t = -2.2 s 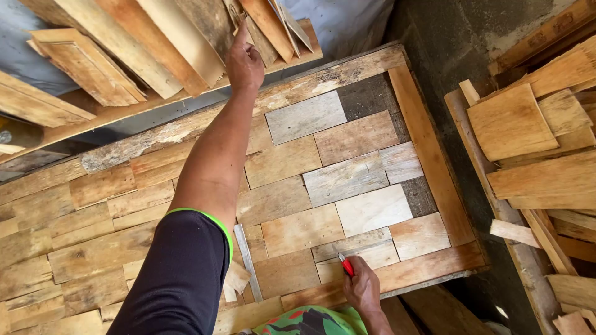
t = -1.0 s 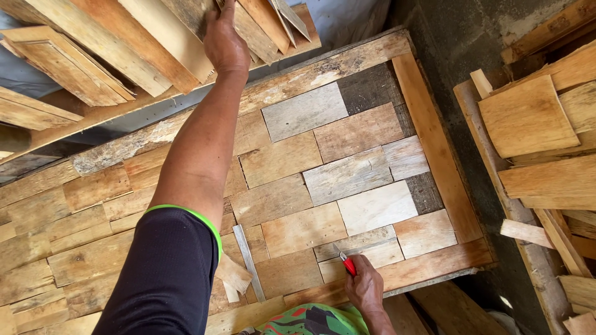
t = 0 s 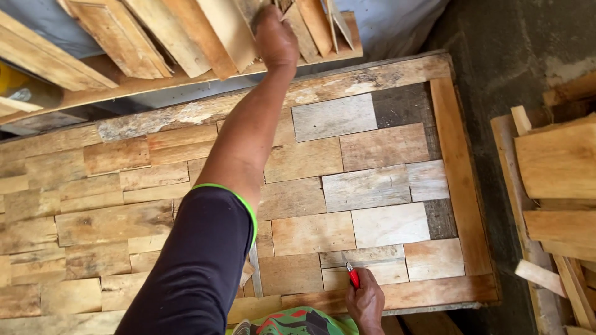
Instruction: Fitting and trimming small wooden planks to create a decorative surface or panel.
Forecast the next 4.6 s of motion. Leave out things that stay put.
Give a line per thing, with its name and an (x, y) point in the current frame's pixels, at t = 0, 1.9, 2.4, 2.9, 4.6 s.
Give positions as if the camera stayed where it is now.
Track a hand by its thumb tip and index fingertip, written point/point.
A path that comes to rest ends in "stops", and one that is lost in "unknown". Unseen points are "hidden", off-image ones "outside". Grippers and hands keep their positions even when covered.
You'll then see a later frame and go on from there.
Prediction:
right hand: (354, 285)/(354, 270) (353, 276)/(357, 272) (357, 275)/(358, 270) (352, 269)/(356, 273) (354, 281)/(356, 273)

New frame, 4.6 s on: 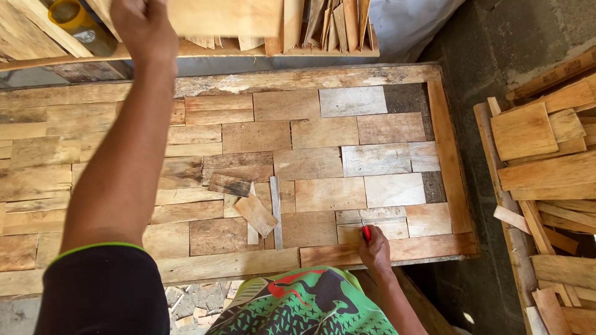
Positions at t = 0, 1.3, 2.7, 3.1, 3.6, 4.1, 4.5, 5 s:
red utility knife: (366, 232) (416, 180) (407, 98) (401, 101) (416, 100) (387, 132) (358, 141) (356, 145)
thin light rectangular wooden plank: hidden (372, 157) (369, 86) (366, 88) (378, 88) (346, 120) (313, 129) (312, 132)
right hand: (363, 236)/(364, 230) (402, 174)/(415, 163) (392, 95)/(404, 89) (388, 96)/(399, 91) (402, 98)/(413, 92) (373, 129)/(383, 122) (346, 142)/(350, 135) (344, 148)/(348, 139)

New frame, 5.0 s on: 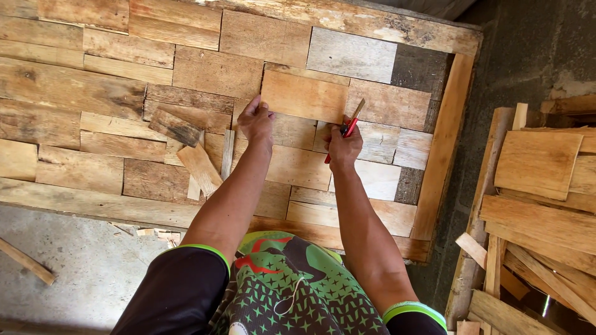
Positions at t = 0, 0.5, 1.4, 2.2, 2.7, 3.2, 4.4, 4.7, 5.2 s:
red utility knife: (349, 128) (352, 133) (426, 156) (469, 97) stops
thin light rectangular wooden plank: (304, 97) (305, 100) (378, 119) (397, 87) (411, 81) (417, 81) stops
left hand: (266, 105)/(261, 96) (267, 111)/(264, 101) (334, 128)/(332, 120) (359, 97)/(356, 89) (374, 88)/(372, 80) (380, 88)/(379, 80) (384, 88)/(383, 83) (383, 89)/(382, 84) (381, 90)/(379, 86)
right hand: (334, 127)/(343, 117) (337, 130)/(346, 121) (410, 149)/(425, 140) (456, 102)/(476, 91) (450, 101)/(472, 92) (450, 97)/(474, 91) (450, 101)/(471, 94) stops

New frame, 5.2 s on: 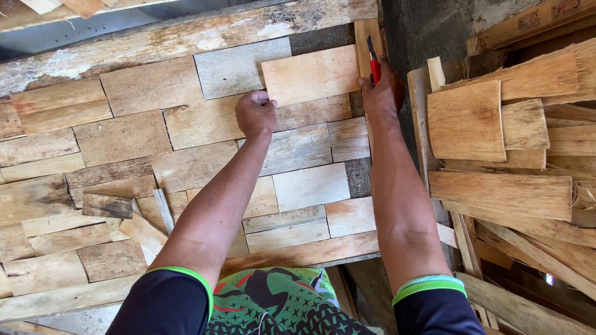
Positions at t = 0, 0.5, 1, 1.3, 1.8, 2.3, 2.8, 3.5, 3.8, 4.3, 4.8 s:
red utility knife: (374, 67) (374, 67) (374, 69) (375, 69) (376, 69) (372, 72) (290, 89) (289, 87) (291, 88) (292, 86) (295, 99)
left hand: (274, 101)/(270, 98) (275, 103)/(266, 89) (282, 106)/(262, 85) (283, 103)/(268, 82) (283, 82)/(280, 71) (273, 94)/(281, 75) (276, 86)/(276, 77) (273, 89)/(276, 76) (269, 94)/(272, 66) (268, 101)/(254, 49) (269, 99)/(255, 49)
right hand: (359, 80)/(383, 57) (359, 80)/(381, 57) (358, 81)/(381, 58) (361, 81)/(381, 57) (361, 84)/(382, 59) (363, 85)/(381, 59) (296, 101)/(294, 75) (297, 100)/(295, 75) (300, 103)/(297, 74) (298, 103)/(297, 73) (302, 114)/(299, 85)

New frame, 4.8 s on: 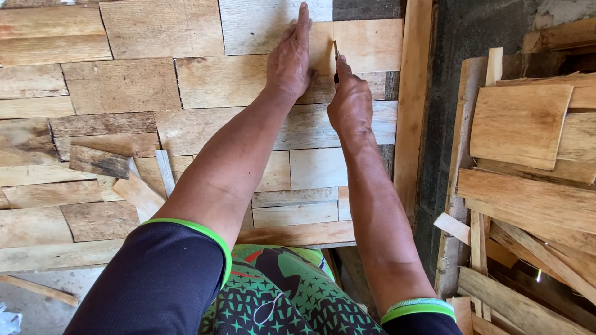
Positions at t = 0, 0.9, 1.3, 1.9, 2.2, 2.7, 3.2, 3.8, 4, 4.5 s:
red utility knife: (337, 71) (335, 101) (337, 101) (333, 59) (332, 57) (336, 72) (337, 104) (336, 61) stops
left hand: (301, 67)/(302, 5) (312, 70)/(310, 16) (306, 59)/(316, 36) (307, 55)/(314, 38) (310, 53)/(313, 39) (309, 62)/(313, 33) (320, 40)/(315, 34) (315, 50)/(313, 40) stops
right hand: (342, 90)/(345, 56) (344, 125)/(342, 90) (342, 115)/(344, 89) (338, 76)/(343, 45) (339, 80)/(340, 42) (343, 90)/(340, 61) (342, 122)/(340, 93) (339, 75)/(345, 47) (338, 73)/(345, 45) (340, 81)/(346, 43)

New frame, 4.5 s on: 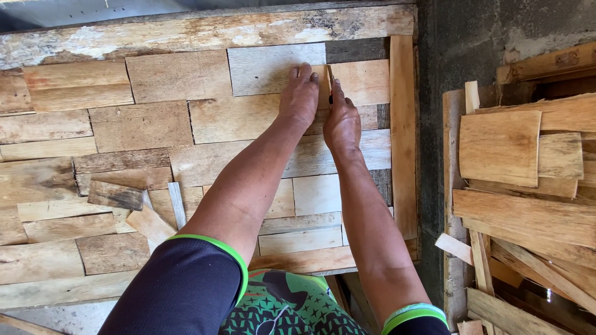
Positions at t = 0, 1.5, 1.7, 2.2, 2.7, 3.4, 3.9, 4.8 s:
red utility knife: (331, 93) (334, 134) (334, 133) (334, 93) (333, 91) (332, 92) (327, 167) (300, 204)
left hand: (312, 87)/(311, 77) (316, 85)/(312, 77) (316, 77)/(310, 76) (315, 81)/(311, 78) (313, 87)/(313, 78) (313, 90)/(315, 79) (322, 79)/(319, 71) (319, 81)/(319, 65)
right hand: (337, 113)/(340, 81) (346, 152)/(340, 125) (342, 150)/(338, 123) (338, 108)/(342, 80) (339, 107)/(341, 78) (342, 109)/(339, 80) (330, 179)/(336, 157) (313, 223)/(311, 201)

